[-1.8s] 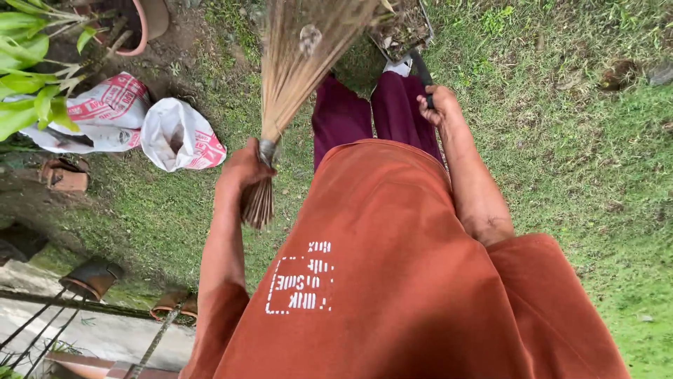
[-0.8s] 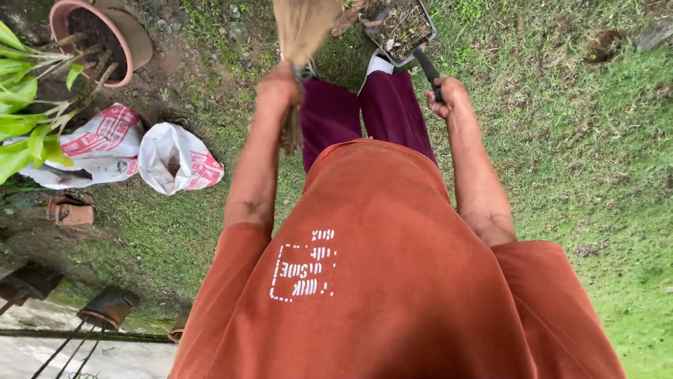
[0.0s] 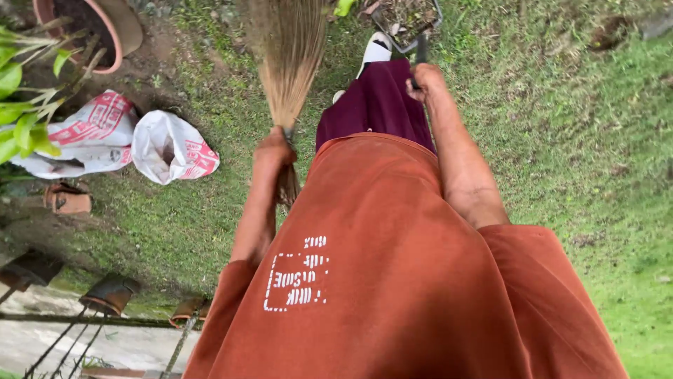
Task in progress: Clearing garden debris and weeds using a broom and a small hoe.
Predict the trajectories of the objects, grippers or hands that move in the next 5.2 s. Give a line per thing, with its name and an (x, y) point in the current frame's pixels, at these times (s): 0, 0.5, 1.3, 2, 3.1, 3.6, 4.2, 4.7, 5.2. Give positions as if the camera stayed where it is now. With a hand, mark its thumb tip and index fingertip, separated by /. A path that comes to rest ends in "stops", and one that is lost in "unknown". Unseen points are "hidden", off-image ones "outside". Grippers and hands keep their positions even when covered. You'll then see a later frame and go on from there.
stick broom: (286, 79) (276, 84) (239, 99) (254, 128) (337, 107) (298, 134) (324, 135) (350, 127) (319, 112)
long-handled black dustpan: (412, 26) (409, 31) (403, 47) (389, 57) (398, 75) (402, 74) (401, 76) (409, 80) (407, 77)
left hand: (288, 155)/(278, 137) (270, 148)/(258, 137) (256, 167)/(238, 146) (275, 194)/(254, 178) (331, 156)/(324, 145) (316, 211)/(296, 194) (330, 202)/(313, 187) (339, 198)/(332, 185) (328, 178)/(312, 159)
right hand: (415, 70)/(413, 68) (412, 73)/(411, 76) (421, 84)/(421, 84) (406, 100)/(408, 100) (410, 109)/(409, 111) (406, 116)/(406, 115) (409, 117)/(407, 115) (408, 121)/(409, 120) (410, 120)/(411, 120)

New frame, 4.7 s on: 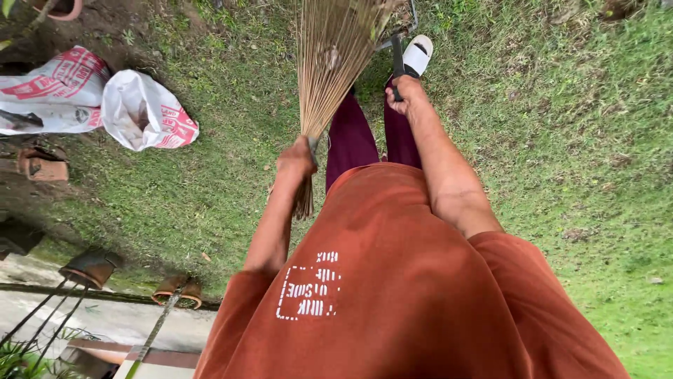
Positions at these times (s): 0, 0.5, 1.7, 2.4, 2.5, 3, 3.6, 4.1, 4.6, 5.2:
stick broom: (324, 79) (287, 56) (303, 103) (327, 85) (316, 87) (302, 47) (286, 65) (324, 54) (326, 135) (348, 147)
long-handled black dustpan: (396, 32) (394, 27) (398, 40) (407, 41) (405, 41) (387, 46) (389, 62) (415, 90) (440, 101) (430, 107)
left hand: (309, 160)/(303, 145) (296, 135)/(280, 113) (298, 192)/(281, 175) (296, 165)/(291, 151) (286, 172)/(278, 157) (277, 104)/(272, 93) (234, 137)/(231, 124) (299, 101)/(299, 82) (289, 212)/(282, 188) (321, 215)/(315, 196)
right hand: (393, 80)/(394, 80) (395, 79)/(396, 80) (410, 89)/(408, 90) (401, 79)/(403, 80) (399, 82)/(400, 84) (382, 84)/(383, 85) (391, 111)/(392, 112) (425, 147)/(423, 147) (437, 132)/(438, 131) (423, 142)/(421, 143)

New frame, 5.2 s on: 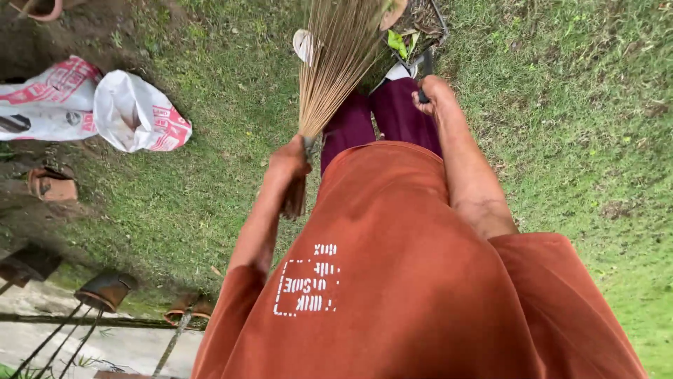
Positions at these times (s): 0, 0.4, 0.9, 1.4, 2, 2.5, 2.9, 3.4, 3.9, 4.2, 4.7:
stick broom: (328, 79) (282, 51) (339, 83) (342, 70) (370, 86) outside outside outside outside outside outside
long-handled black dustpan: (423, 34) (419, 31) (427, 43) (424, 42) (439, 46) outside outside outside outside outside outside
left hand: (307, 166)/(298, 144) (275, 134)/(264, 109) (299, 166)/(296, 149) (322, 134)/(317, 114) (326, 164)/(322, 143) (325, 99)/(319, 69) outside outside outside outside outside
right hand: (420, 78)/(418, 80) (416, 79)/(414, 79) (414, 82)/(413, 81) (420, 74)/(420, 76) (442, 82)/(438, 85) (491, 16)/(482, 17) outside outside outside outside outside

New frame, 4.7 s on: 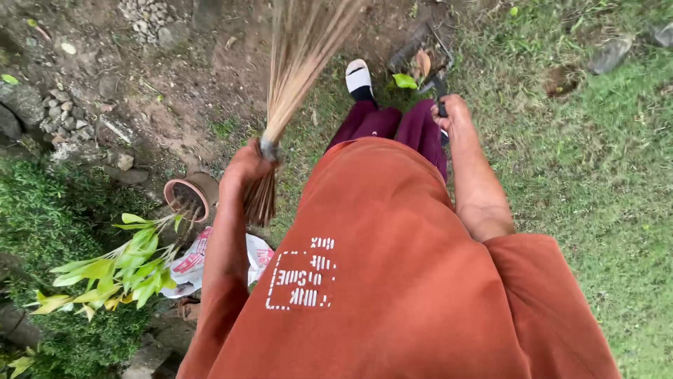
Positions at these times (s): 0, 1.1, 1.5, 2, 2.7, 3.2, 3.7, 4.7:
stick broom: (289, 84) (270, 14) outside (271, 26) (282, 34) (250, 8) (289, 45) outside
long-handled black dustpan: (428, 61) (419, 18) (418, 17) (417, 15) (420, 15) (423, 19) (420, 12) outside
left hand: (279, 163)/(260, 146) (253, 92)/(244, 65) (219, 39)/(207, 24) (263, 96)/(266, 98) (273, 119)/(266, 112) (256, 67)/(241, 63) (260, 121)/(248, 107) outside
right hand: (442, 95)/(441, 97) (436, 74)/(440, 74) (437, 75)/(436, 76) (433, 74)/(432, 76) (428, 79)/(426, 79) (433, 75)/(432, 76) (433, 74)/(430, 75) (419, 68)/(419, 68)

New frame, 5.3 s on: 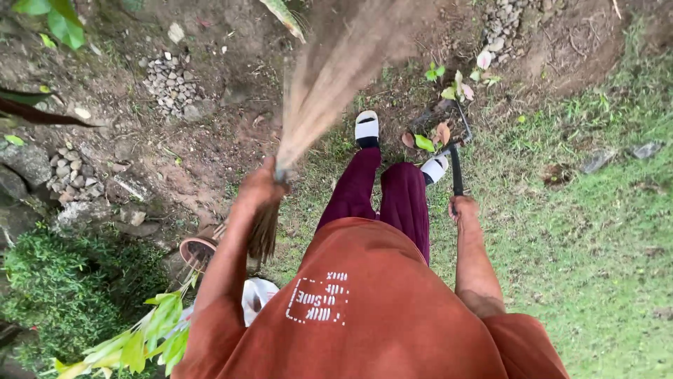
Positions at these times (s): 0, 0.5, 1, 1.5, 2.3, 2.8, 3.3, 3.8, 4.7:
stick broom: (310, 111) (360, 111) (383, 62) (359, 111) (364, 150) (366, 148) (326, 89) (335, 137) (375, 128)
long-handled black dustpan: (444, 128) (456, 132) (466, 141) (477, 146) (471, 147) (473, 152) (474, 151) (472, 148) (469, 146)
left hand: (286, 184)/(277, 168) (323, 175)/(320, 154) (364, 108)/(357, 75) (332, 174)/(318, 146) (351, 213)/(347, 212) (349, 222)/(332, 199) (317, 134)/(303, 108) (306, 210)/(300, 176) (366, 176)/(352, 150)
right hand: (450, 196)/(450, 196) (459, 202)/(458, 199) (459, 204)/(462, 206) (461, 202)/(464, 201) (456, 204)/(460, 203) (452, 208)/(457, 208) (461, 210)/(464, 207) (458, 208)/(461, 208) (450, 209)/(456, 208)

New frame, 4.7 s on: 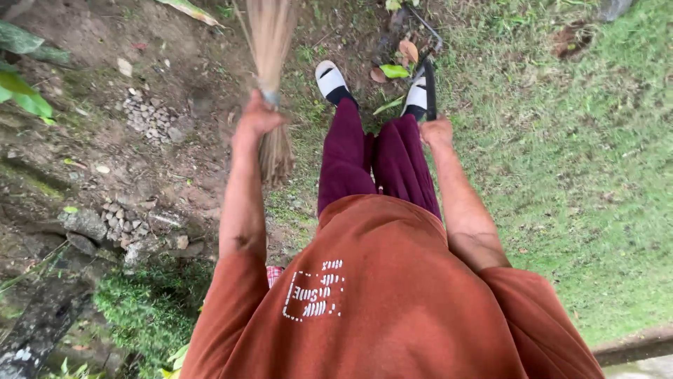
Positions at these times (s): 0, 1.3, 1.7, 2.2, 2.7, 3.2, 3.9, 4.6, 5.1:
stick broom: (270, 68) (339, 116) (303, 58) (356, 87) (369, 112) (400, 85) (345, 142) (312, 198) (345, 183)
long-handled black dustpan: (415, 46) (431, 71) (424, 63) (429, 68) (434, 96) (447, 89) (430, 89) (418, 103) (433, 98)
left hand: (284, 123)/(262, 102) (303, 192)/(296, 164) (299, 112)/(287, 82) (332, 149)/(327, 116) (319, 171)/(320, 155) (372, 134)/(368, 104) (345, 195)/(332, 177) (327, 250)/(311, 234) (349, 240)/(339, 225)
right hand: (424, 127)/(431, 123) (427, 144)/(434, 136) (428, 143)/(435, 134) (423, 152)/(430, 143) (432, 144)/(431, 145) (447, 144)/(449, 147) (437, 140)/(439, 141) (445, 136)/(446, 134) (468, 130)/(471, 131)

